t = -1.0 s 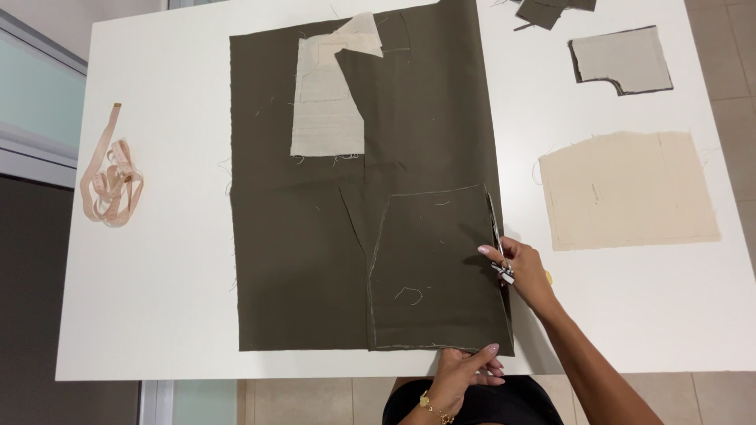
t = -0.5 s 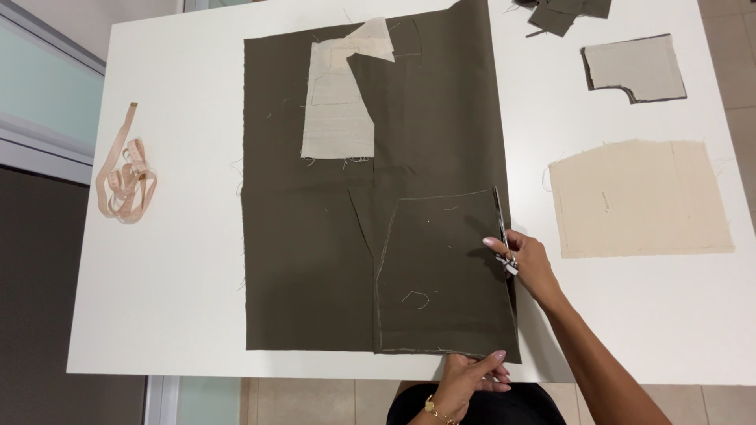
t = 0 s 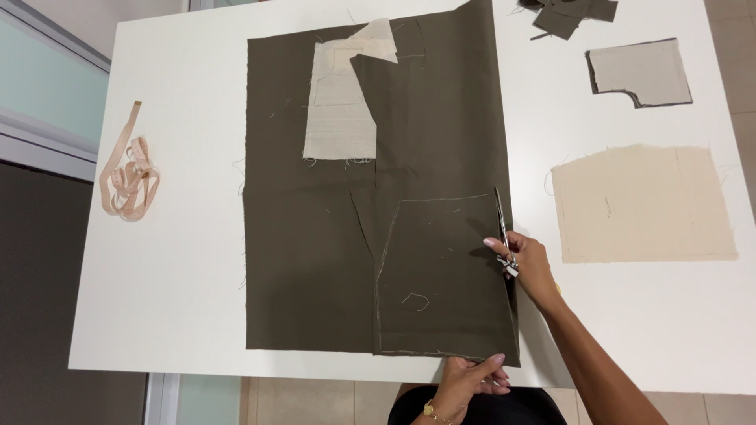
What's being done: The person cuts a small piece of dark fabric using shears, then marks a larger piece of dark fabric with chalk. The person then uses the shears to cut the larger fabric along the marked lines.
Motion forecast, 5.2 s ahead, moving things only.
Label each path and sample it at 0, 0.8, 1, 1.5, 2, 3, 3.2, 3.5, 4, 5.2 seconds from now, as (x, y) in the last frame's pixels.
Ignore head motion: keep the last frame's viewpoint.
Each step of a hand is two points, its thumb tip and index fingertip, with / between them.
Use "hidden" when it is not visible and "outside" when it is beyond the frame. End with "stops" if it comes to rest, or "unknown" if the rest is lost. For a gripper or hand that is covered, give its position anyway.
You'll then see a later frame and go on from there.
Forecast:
metal fabric shears: (504, 236) (514, 221) (521, 212) (523, 192) (521, 192) (506, 193) (503, 193) (497, 193) (488, 194) (451, 196)
left hand: (502, 355)/(504, 373) (507, 294)/(483, 254) (511, 290)/(487, 251) (509, 288)/(483, 249) stops
right hand: (486, 239)/(519, 256) (513, 225)/(509, 250) (521, 226)/(532, 238) (538, 214)/(543, 203) (530, 212)/(544, 202) (514, 216)/(528, 204) (511, 214)/(524, 208) (502, 215)/(517, 205) (494, 216)/(511, 199) (457, 218)/(476, 203)

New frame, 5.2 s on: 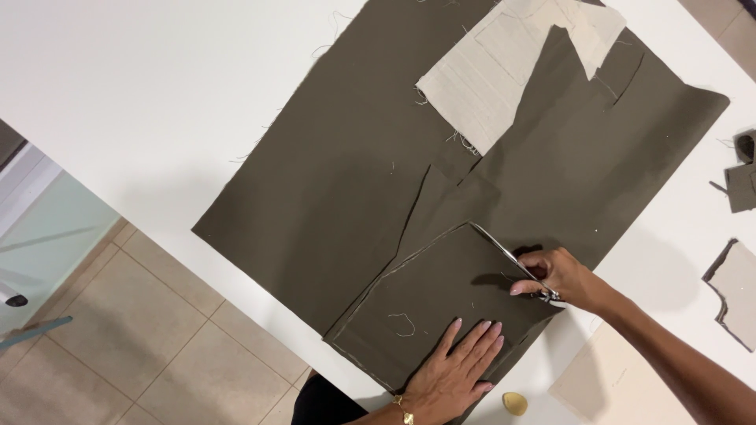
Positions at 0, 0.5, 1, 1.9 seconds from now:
metal fabric shears: (517, 262) (512, 257) (510, 255) outside
left hand: (493, 386)/(503, 337) (494, 386)/(503, 337) (494, 387)/(502, 338) (346, 333)/(341, 324)
right hand: (506, 287)/(533, 289) (499, 281)/(534, 272) (495, 279)/(529, 274) outside

